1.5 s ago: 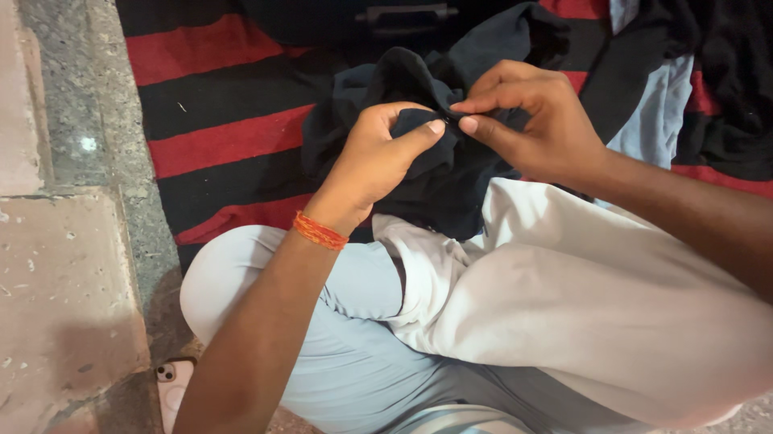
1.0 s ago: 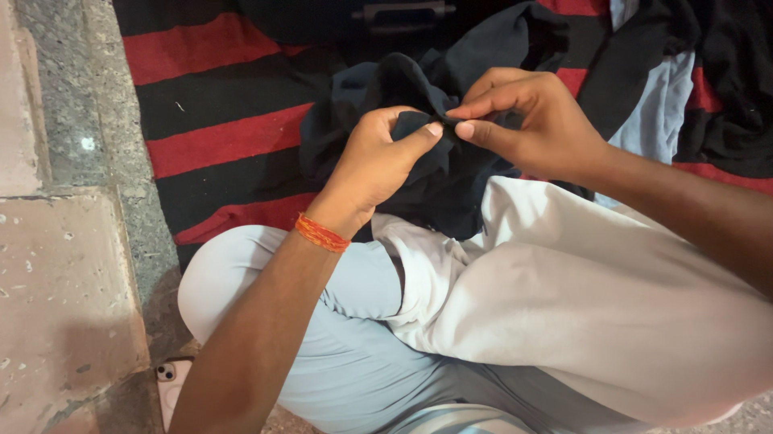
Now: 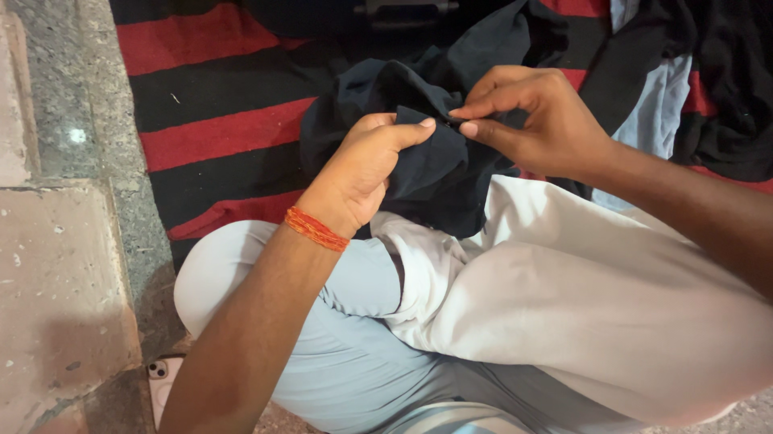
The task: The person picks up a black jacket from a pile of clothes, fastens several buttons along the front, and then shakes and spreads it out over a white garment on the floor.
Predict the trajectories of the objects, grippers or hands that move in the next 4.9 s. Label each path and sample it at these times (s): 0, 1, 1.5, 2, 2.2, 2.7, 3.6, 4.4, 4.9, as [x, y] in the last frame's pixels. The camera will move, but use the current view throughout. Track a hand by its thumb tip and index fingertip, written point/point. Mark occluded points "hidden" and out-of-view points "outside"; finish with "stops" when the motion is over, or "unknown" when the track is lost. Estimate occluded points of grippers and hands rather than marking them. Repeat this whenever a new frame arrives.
right hand: [464, 131]/[454, 121] [467, 125]/[457, 112] [465, 127]/[458, 115] [466, 130]/[457, 119] [469, 134]/[456, 124] [466, 139]/[452, 126] [455, 148]/[459, 143] [463, 141]/[448, 136] [469, 148]/[444, 136]

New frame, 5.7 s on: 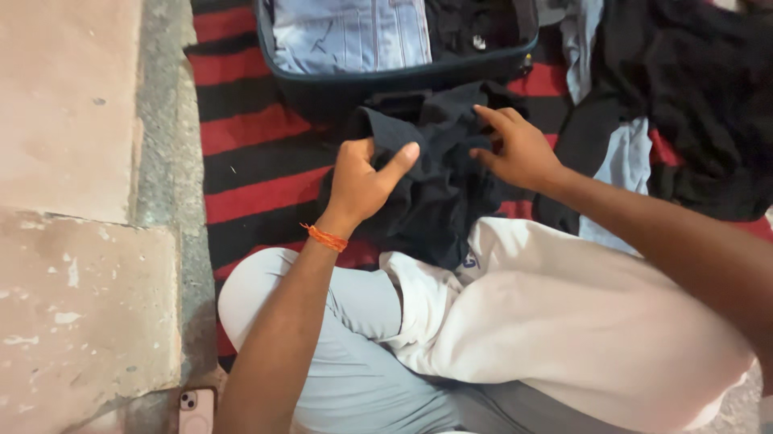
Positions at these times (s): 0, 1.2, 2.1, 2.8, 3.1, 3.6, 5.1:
black button-up jacket: [432, 175] [473, 105] outside [437, 176] [436, 160] [439, 138] [473, 156]
left hand: [410, 146]/[404, 147] outside [328, 27]/[334, 29] [273, 190]/[277, 189] [410, 250]/[418, 228] [384, 209]/[387, 190] [462, 155]/[446, 139]
right hand: [476, 155]/[477, 107] [688, 34]/[696, 5] outside [476, 291]/[433, 254] [515, 249]/[501, 230] [601, 161]/[595, 122] [487, 185]/[492, 180]

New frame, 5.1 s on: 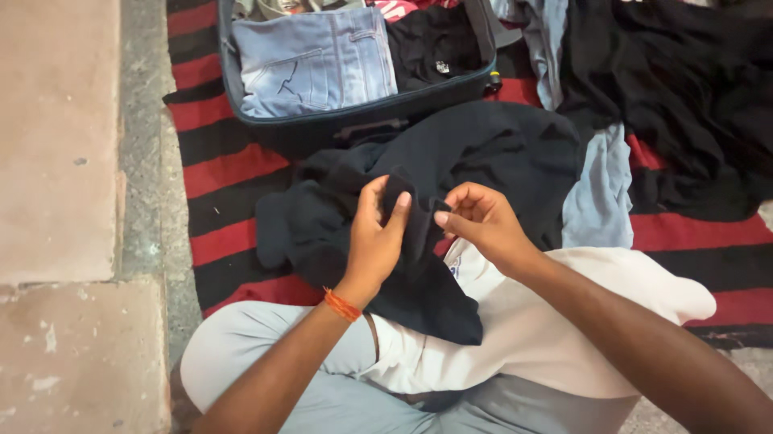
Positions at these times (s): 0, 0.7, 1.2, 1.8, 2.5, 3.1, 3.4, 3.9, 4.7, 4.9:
black button-up jacket: [423, 193] [419, 195] [395, 180] [390, 169] [391, 174] stops
left hand: [408, 196]/[396, 177] [387, 208]/[413, 186] [363, 185]/[369, 146] [376, 198]/[365, 184] [387, 197]/[379, 209] [388, 201]/[391, 211] [388, 198]/[389, 214] [390, 202]/[396, 216] [389, 209]/[397, 223] [389, 209]/[397, 222]
right hand: [440, 221]/[445, 214] [452, 212]/[452, 185] [451, 162]/[451, 171] [445, 183]/[445, 179] [411, 206]/[414, 198] [415, 210]/[408, 208] [413, 212]/[408, 209] [412, 214]/[406, 208] [411, 216]/[405, 212] [409, 219]/[403, 214]

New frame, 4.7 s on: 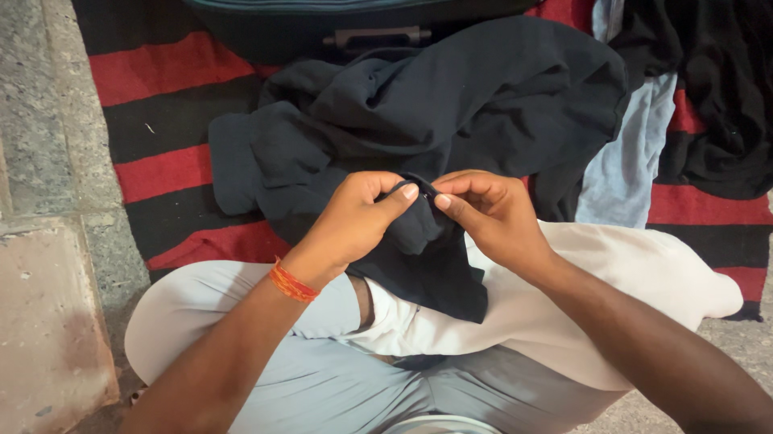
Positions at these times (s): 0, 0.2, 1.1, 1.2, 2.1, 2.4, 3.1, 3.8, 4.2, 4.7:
black button-up jacket: [423, 142] [423, 142] [426, 141] [429, 142] [438, 147] [440, 147] [431, 152] [407, 198] [421, 208] [367, 230]
left hand: [414, 190]/[420, 206] [414, 191]/[420, 205] [436, 201]/[440, 207] [438, 202]/[444, 208] [431, 194]/[429, 204] [443, 229]/[447, 226] [419, 249]/[418, 244] [394, 192]/[394, 156] [382, 204]/[376, 146] [240, 134]/[231, 93]
right hand: [441, 201]/[432, 194] [437, 204]/[429, 196] [453, 205]/[455, 203] [454, 203]/[457, 202] [458, 197]/[446, 188] [463, 212]/[457, 201] [442, 191]/[439, 162] [428, 189]/[436, 173] [411, 319]/[409, 286] [443, 238]/[464, 215]

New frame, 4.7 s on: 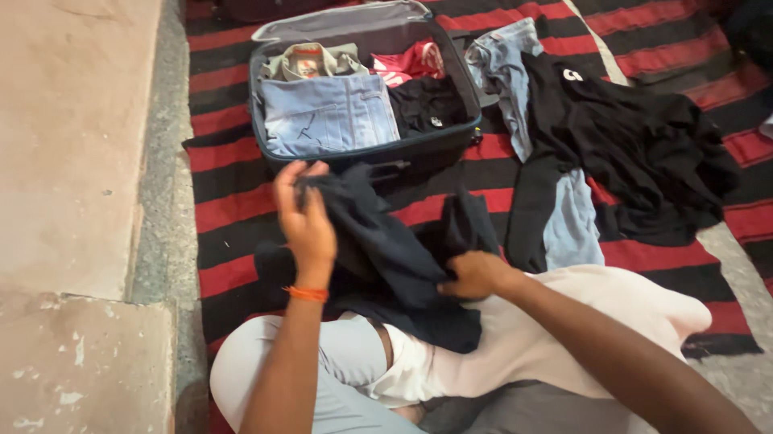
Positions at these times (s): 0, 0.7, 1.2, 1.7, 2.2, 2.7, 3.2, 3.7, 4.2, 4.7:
black button-up jacket: [380, 263] [385, 262] [403, 266] [408, 235] [423, 248] [404, 227] [396, 230] [397, 234] [372, 225] [390, 233]
left hand: [313, 187]/[311, 170] [430, 274]/[428, 238] [364, 261]/[379, 221] [313, 221]/[309, 211] [397, 219]/[394, 191] [406, 202]/[398, 175] [404, 203]/[401, 188] [416, 211]/[399, 200] [419, 221]/[421, 194] [416, 213]/[412, 203]
right hand: [439, 282]/[454, 269] [388, 224]/[408, 204] [430, 161]/[427, 161] [546, 132]/[528, 124] [480, 188]/[464, 180] [450, 215]/[447, 170] [451, 223]/[441, 203] [451, 202]/[456, 194] [440, 212]/[443, 208] [446, 232]/[445, 225]

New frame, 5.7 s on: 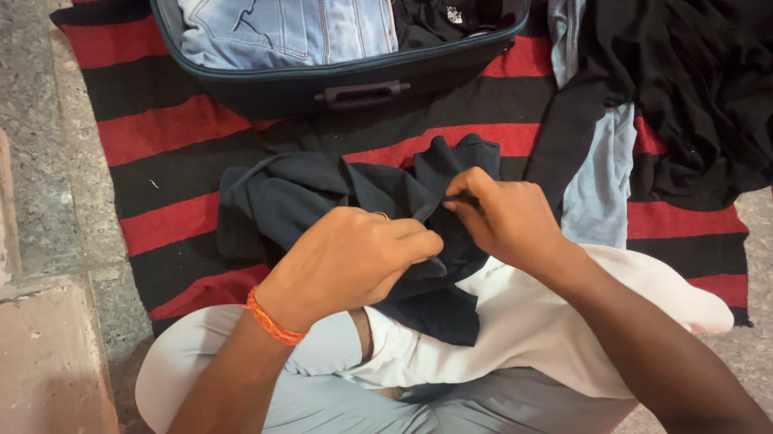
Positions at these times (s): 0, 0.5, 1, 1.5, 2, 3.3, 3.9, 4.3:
left hand: [415, 256]/[421, 251] [429, 250]/[426, 241] [435, 242]/[433, 229] [439, 280]/[449, 275] [432, 250]/[434, 246] [442, 253]/[438, 257] [443, 258]/[439, 259] [440, 258]/[441, 260]
right hand: [451, 205]/[459, 192] [440, 214]/[450, 205] [458, 226]/[464, 216] [469, 216]/[479, 207] [470, 244]/[479, 227] [486, 253]/[493, 243] [487, 254]/[498, 247] [485, 255]/[488, 249]

